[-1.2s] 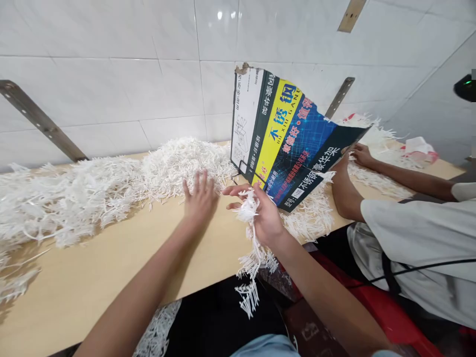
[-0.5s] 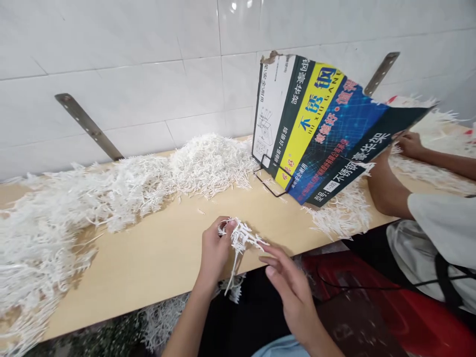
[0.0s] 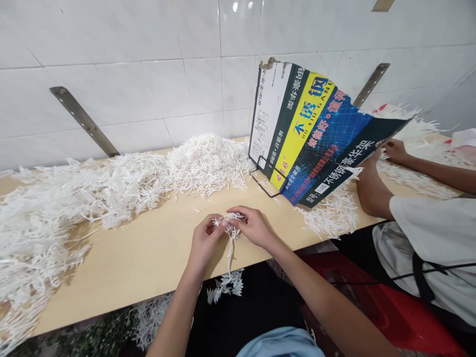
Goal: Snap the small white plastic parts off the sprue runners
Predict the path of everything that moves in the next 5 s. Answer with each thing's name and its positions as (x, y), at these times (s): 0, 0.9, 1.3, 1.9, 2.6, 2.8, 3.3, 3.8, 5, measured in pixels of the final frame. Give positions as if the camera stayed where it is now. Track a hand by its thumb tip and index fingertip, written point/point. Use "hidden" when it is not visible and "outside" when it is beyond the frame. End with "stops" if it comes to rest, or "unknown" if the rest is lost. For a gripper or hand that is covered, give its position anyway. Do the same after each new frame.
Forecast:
white plastic sprue runner with small parts: (231, 252) (239, 258) (247, 257) (245, 262) (240, 260) (240, 261) (249, 246) (240, 243) (246, 255)
left hand: (227, 220)/(227, 221) (228, 219)/(230, 224) (233, 230)/(238, 220) (239, 235)/(232, 250) (231, 220)/(231, 224) (232, 229)/(225, 243) (228, 211)/(230, 199) (229, 207)/(230, 205) (237, 226)/(234, 237)
right hand: (229, 221)/(226, 215) (231, 224)/(230, 226) (232, 225)/(234, 230) (236, 237)/(239, 241) (228, 226)/(234, 233) (234, 233)/(239, 237) (242, 204)/(241, 209) (236, 209)/(237, 208) (238, 227)/(242, 233)

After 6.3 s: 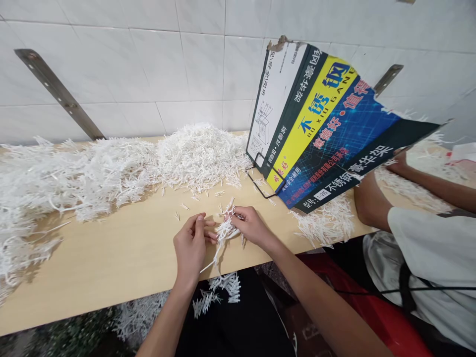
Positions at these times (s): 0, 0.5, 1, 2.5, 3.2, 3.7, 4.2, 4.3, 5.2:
white plastic sprue runner with small parts: (222, 254) (221, 253) (222, 252) (220, 262) (221, 266) (220, 268) (222, 265) (221, 263) (223, 271)
left hand: (204, 213)/(203, 212) (219, 226)/(218, 225) (215, 222)/(208, 212) (217, 230)/(220, 233) (220, 229)/(219, 242) (218, 234)/(219, 240) (217, 232)/(217, 239) (215, 231)/(216, 238) (224, 240)/(221, 248)
right hand: (227, 216)/(230, 225) (228, 210)/(225, 202) (237, 212)/(229, 206) (216, 229)/(226, 234) (233, 200)/(241, 213) (235, 201)/(240, 215) (229, 211)/(233, 222) (228, 212)/(231, 224) (237, 203)/(237, 213)

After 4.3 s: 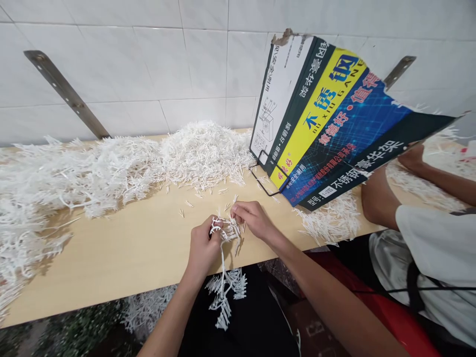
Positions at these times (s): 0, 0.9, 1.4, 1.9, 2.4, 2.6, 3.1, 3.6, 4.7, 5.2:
left hand: (219, 228)/(220, 235) (228, 237)/(225, 245) (223, 215)/(222, 217) (222, 216)/(223, 221) (222, 219)/(223, 223) (221, 218)/(224, 224) (224, 223)/(224, 234) (216, 221)/(216, 235) unknown
right hand: (232, 209)/(235, 222) (241, 201)/(241, 211) (226, 216)/(221, 210) (227, 219)/(226, 221) (221, 225)/(220, 222) (222, 224)/(231, 232) (227, 215)/(237, 228) (231, 204)/(230, 192) (195, 238)/(192, 205) (183, 239)/(166, 222)

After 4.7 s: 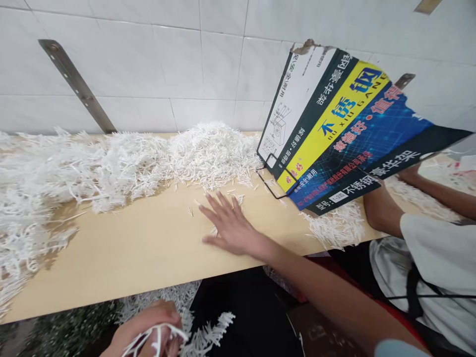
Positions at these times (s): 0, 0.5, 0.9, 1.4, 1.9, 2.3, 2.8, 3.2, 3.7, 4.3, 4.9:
white plastic sprue runner with small parts: hidden hidden hidden (219, 256) (229, 243) (227, 250) (227, 249) (236, 249) (239, 246) (244, 253) (239, 253)
right hand: (204, 237)/(202, 204) (194, 238)/(177, 221) (237, 189)/(235, 173) (241, 212)/(232, 220) (248, 205)/(246, 211) (251, 205)/(248, 211) (242, 213)/(243, 216) (251, 207)/(254, 220) (257, 201)/(255, 212) (263, 200)/(260, 212) (250, 204)/(253, 217)

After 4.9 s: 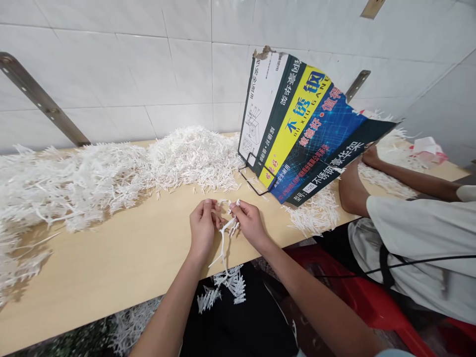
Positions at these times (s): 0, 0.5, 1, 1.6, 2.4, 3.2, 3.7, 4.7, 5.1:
white plastic sprue runner with small parts: (225, 253) (221, 243) (230, 271) (241, 259) (230, 252) (218, 261) (221, 255) (229, 257) (226, 262)
left hand: (215, 201)/(218, 203) (221, 221)/(219, 236) (210, 234)/(207, 225) (219, 287)/(222, 282) (196, 249)/(198, 243) (194, 243)/(186, 235) (205, 244)/(204, 244) (205, 247)/(207, 255) (204, 245)/(206, 254)
right hand: (231, 203)/(236, 216) (238, 206)/(235, 203) (229, 274)/(229, 276) (247, 258)/(245, 252) (274, 302)/(263, 290) (192, 249)/(188, 248) (201, 240)/(201, 233) (208, 227)/(211, 236) (201, 234)/(199, 230)

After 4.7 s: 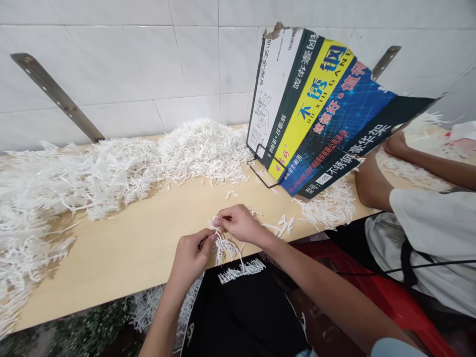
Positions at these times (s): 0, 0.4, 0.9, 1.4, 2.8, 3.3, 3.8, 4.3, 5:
white plastic sprue runner with small parts: (237, 248) (234, 252) (235, 255) (231, 268) (231, 251) stops
left hand: (213, 237)/(216, 245) (212, 236)/(214, 245) (212, 240)/(215, 250) (213, 263)/(208, 275) (211, 233)/(214, 231) (213, 230)/(213, 244) (214, 230)/(214, 246) (216, 235)/(210, 254) (211, 235)/(214, 244)
right hand: (216, 218)/(219, 227) (209, 225)/(207, 222) (233, 190)/(229, 193) (207, 240)/(196, 239) (217, 231)/(220, 237) (216, 230)/(217, 234) (215, 229)/(217, 233) (217, 234)/(214, 237) (211, 240)/(213, 233)

